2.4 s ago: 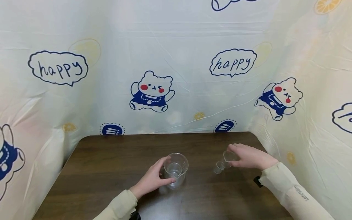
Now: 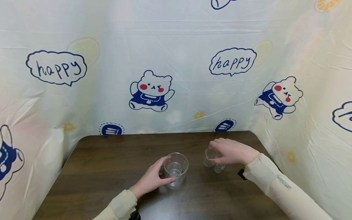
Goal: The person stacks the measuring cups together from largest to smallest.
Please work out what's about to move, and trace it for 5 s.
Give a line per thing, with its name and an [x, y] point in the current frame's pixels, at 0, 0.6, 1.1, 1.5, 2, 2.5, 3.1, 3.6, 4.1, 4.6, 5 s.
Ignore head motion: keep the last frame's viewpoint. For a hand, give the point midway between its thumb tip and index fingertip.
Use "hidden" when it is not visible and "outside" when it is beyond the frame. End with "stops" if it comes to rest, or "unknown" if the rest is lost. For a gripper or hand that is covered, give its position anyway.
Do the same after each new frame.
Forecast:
medium-small clear glass measuring cup: [211, 157] [207, 157] [204, 157] [201, 156] [197, 155] [193, 155] [187, 154] [183, 156] [180, 158] [178, 161] [177, 163]
right hand: [206, 156] [203, 156] [199, 156] [198, 155] [193, 155] [188, 155] [182, 155] [177, 156] [175, 159] [172, 162] [172, 163]

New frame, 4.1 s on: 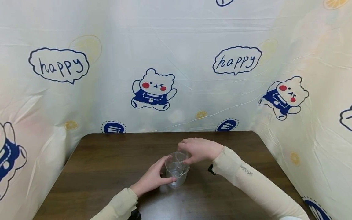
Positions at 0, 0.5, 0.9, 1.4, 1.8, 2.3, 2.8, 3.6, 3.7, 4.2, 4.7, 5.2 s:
medium-small clear glass measuring cup: [182, 158] [180, 161] [178, 162] [177, 164] [176, 166] [176, 167] [175, 169] stops
right hand: [176, 159] [174, 162] [174, 163] [171, 164] [171, 167] [171, 169] [171, 169] [171, 165] [172, 166] [175, 165] [176, 163] [179, 161]

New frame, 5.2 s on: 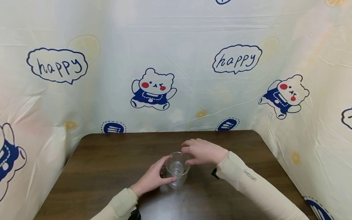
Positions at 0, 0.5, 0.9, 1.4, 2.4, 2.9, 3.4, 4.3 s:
right hand: [179, 161] [184, 160] [188, 159] [194, 159] [205, 158] [212, 159] [217, 161] [219, 164]

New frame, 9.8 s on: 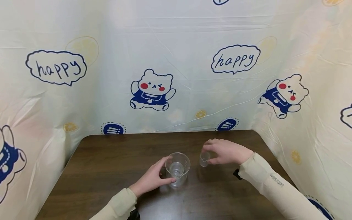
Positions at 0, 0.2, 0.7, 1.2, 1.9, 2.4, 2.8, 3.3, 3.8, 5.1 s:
smallest clear glass measuring cup: [205, 159] [202, 159] [196, 157] [190, 156] [181, 159] [178, 163] [177, 165] [177, 166] [176, 167] [177, 172]
right hand: [201, 159] [199, 159] [192, 157] [186, 157] [178, 160] [174, 164] [173, 165] [173, 166] [172, 167] [176, 162]

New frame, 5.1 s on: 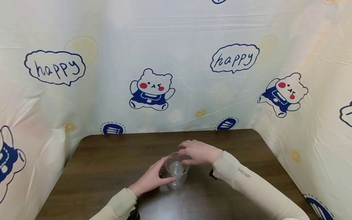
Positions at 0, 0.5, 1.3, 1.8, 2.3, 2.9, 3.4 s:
right hand: [175, 161] [179, 160] [188, 159] [194, 161] [196, 159] stops

